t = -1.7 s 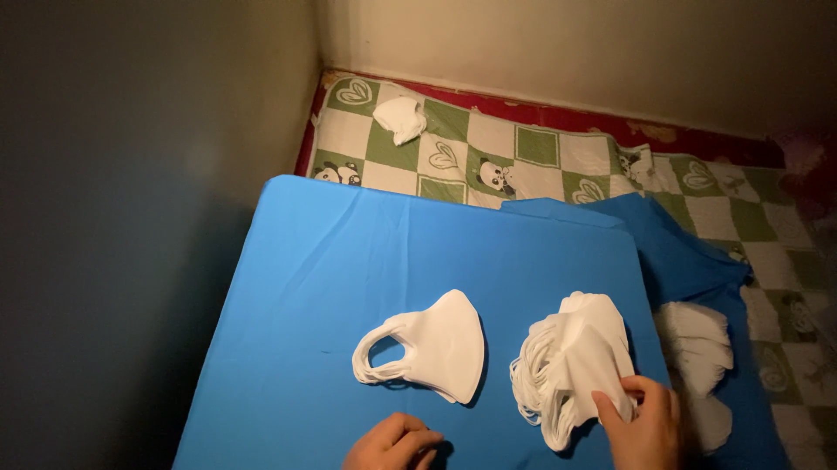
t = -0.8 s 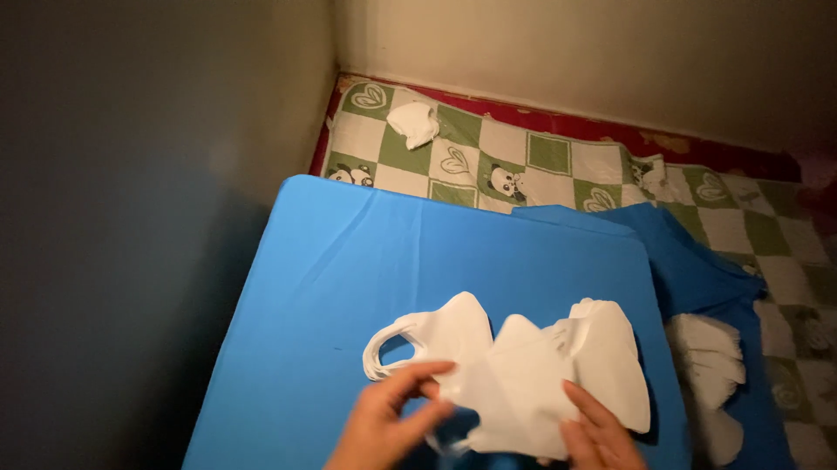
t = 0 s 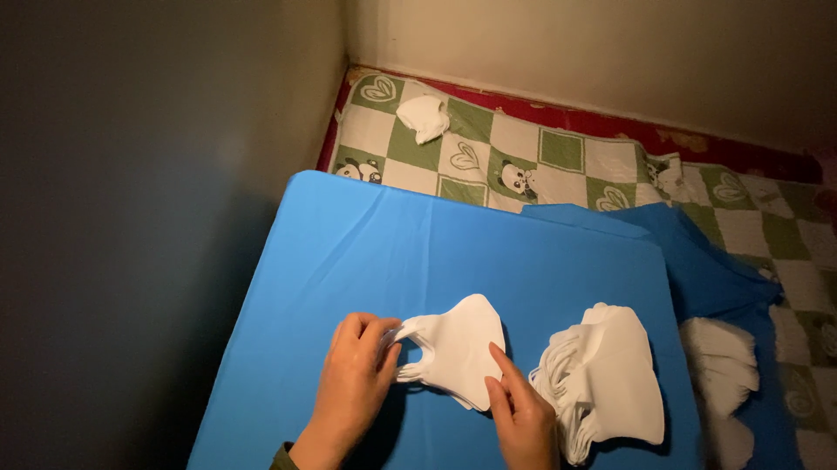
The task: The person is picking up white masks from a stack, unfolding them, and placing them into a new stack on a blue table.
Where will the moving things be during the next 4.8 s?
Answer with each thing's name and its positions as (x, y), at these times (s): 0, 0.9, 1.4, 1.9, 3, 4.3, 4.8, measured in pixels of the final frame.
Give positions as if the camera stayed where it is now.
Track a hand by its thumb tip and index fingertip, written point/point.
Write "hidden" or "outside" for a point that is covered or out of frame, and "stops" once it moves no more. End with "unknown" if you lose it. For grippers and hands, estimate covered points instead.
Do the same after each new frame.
white face mask: (623, 373) (623, 373) (620, 375) (612, 383) (514, 406) (462, 350) (471, 348)
left hand: (396, 351)/(397, 326) (405, 404)/(399, 366) (432, 451)/(440, 440) (437, 455)/(441, 440) (457, 416)/(460, 405) (394, 354)/(397, 350) (411, 383)/(409, 365)
right hand: (490, 387)/(494, 350) (617, 412)/(641, 383) (619, 411)/(654, 386) (619, 415)/(647, 401) (554, 426)/(565, 387) (495, 378)/(488, 345) (568, 399)/(576, 374)

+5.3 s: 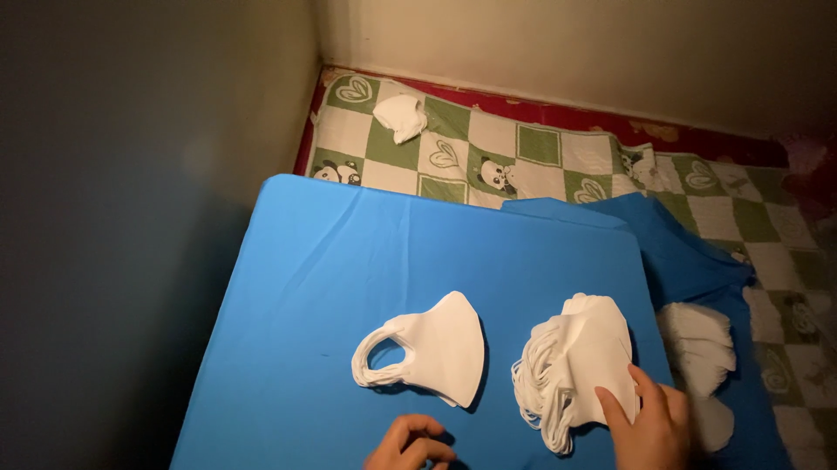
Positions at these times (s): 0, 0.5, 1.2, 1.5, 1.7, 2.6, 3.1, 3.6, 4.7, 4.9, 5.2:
white face mask: (599, 363) (605, 373) (517, 381) (469, 364) (478, 369) (437, 343) (438, 345) stops
left hand: (442, 453)/(449, 457) (445, 461)/(451, 461) (435, 394)/(440, 352) (406, 374)/(408, 317) (424, 400)/(435, 337) (367, 372)/(386, 342) (366, 355)/(380, 338) (373, 353)/(379, 340) (418, 454)/(430, 443) stops
right hand: (600, 400)/(632, 375) (618, 400)/(638, 397) (549, 409)/(563, 364) (499, 400)/(530, 341) (514, 401)/(544, 343) (463, 372)/(472, 331) (461, 376)/(466, 339) (465, 377)/(468, 341) (597, 396)/(633, 371) (596, 397)/(627, 368) (594, 399)/(635, 367)

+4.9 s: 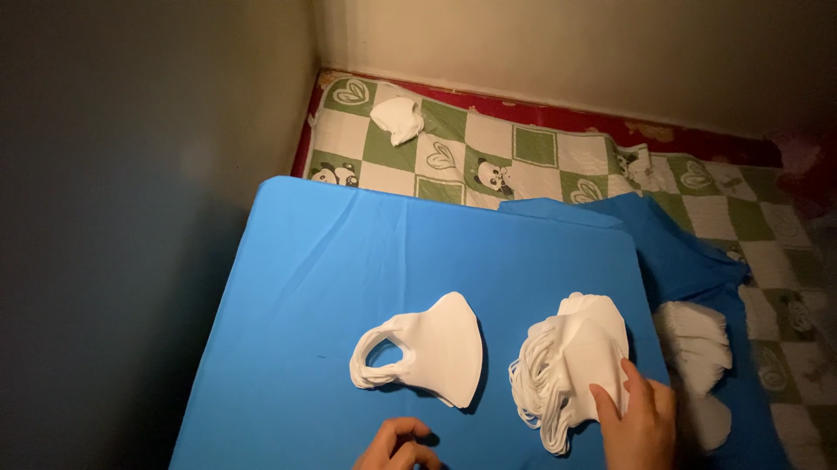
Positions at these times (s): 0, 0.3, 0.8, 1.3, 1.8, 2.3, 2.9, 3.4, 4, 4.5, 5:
white face mask: (591, 366) (592, 368) (594, 376) (504, 401) (444, 347) (436, 344) (438, 346) (446, 347) stops
white face mask: hidden hidden hidden (592, 355) (592, 355) (592, 355) (592, 355) (592, 355) (601, 361) (598, 364) (602, 376)
left hand: (418, 454)/(432, 443) (422, 454)/(434, 443) (441, 458)/(441, 469) (445, 414)/(453, 380) (374, 344)/(377, 336) (370, 345)/(369, 326) (372, 343)/(370, 331) (376, 400)/(369, 360) (441, 461)/(446, 464) stops
right hand: (596, 396)/(626, 366) (594, 397)/(634, 365) (609, 407)/(629, 370) (535, 428)/(550, 376) (473, 366)/(477, 331) (463, 363)/(467, 331) (472, 371)/(460, 339) (596, 390)/(612, 362) (609, 398)/(637, 375) (604, 398)/(636, 373) (615, 403)/(639, 385)

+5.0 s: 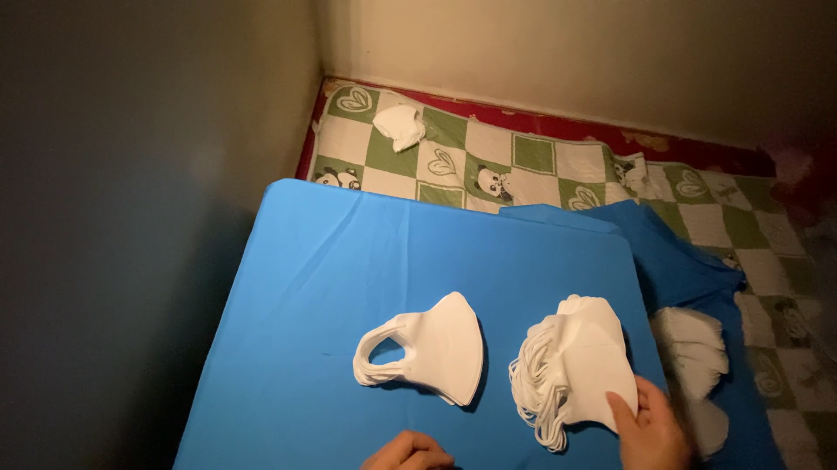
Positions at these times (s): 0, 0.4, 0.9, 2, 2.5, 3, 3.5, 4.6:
white face mask: (598, 376) (575, 412) (460, 357) (440, 351) stops
white face mask: hidden (582, 350) (582, 350) (582, 350) (582, 350) (593, 361) (595, 372) (446, 358)
left hand: (444, 459)/(446, 464) (471, 448)/(455, 366) (374, 336)/(384, 325) (372, 343)/(375, 329) (383, 354)/(369, 315) (440, 450)/(431, 432) (452, 463)/(444, 463) (384, 340)/(392, 325)
right hand: (610, 403)/(633, 385) (613, 435)/(623, 407) (494, 392)/(514, 337) (465, 377)/(461, 350) (498, 388)/(502, 352) (599, 395)/(631, 372) (607, 399)/(635, 381) (481, 388)/(494, 342)

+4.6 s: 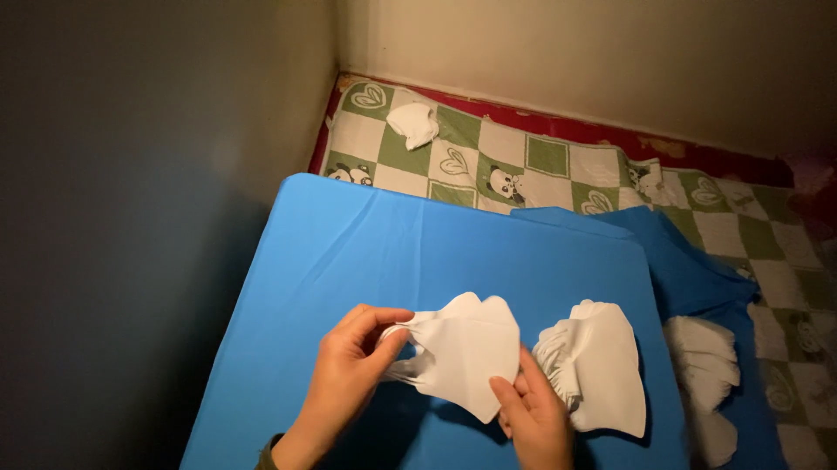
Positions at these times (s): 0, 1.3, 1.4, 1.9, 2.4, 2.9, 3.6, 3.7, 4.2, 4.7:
white face mask: (472, 358) (456, 347) (456, 347) (465, 347) (465, 347) (465, 347) (465, 347) (465, 347) (465, 347) hidden
white face mask: (608, 367) (608, 367) (608, 367) (608, 367) (608, 367) (614, 370) (608, 421) (582, 431) (481, 362) (457, 345)
left hand: (404, 337)/(412, 323) (391, 336)/(396, 323) (392, 337)/(397, 324) (400, 361)/(385, 320) (468, 459)/(460, 454) (467, 459)/(463, 459) (474, 454)/(478, 439) (492, 455)/(481, 392) (403, 338)/(413, 326) (400, 344)/(402, 324)
right hand: (496, 389)/(511, 345) (478, 378)/(477, 346) (478, 379)/(477, 347) (594, 404)/(613, 373) (606, 407)/(645, 383) (605, 405)/(647, 384) (650, 444)/(654, 428) (624, 455)/(628, 432) (511, 392)/(527, 342) (487, 375)/(489, 338)

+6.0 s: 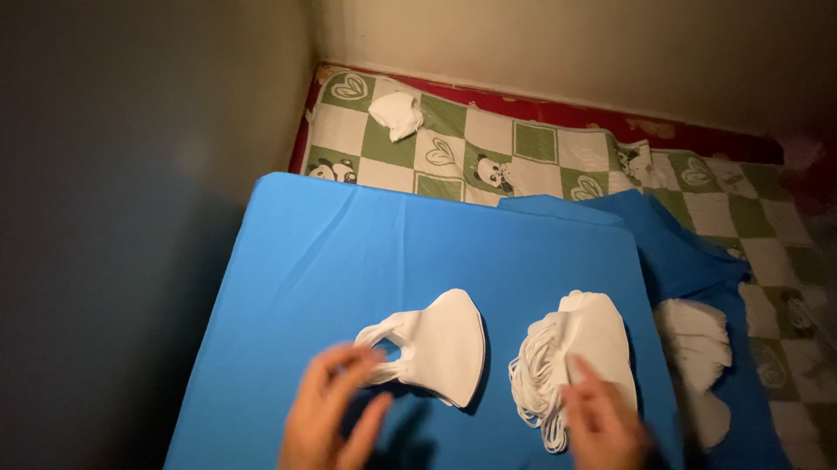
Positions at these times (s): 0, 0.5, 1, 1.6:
white face mask: (596, 347) (601, 362) (609, 394) (508, 393)
left hand: (391, 409)/(388, 368) outside outside (436, 387)/(449, 360)
right hand: (565, 395)/(574, 365) (603, 398)/(636, 371) (643, 421)/(650, 408) (548, 420)/(564, 367)

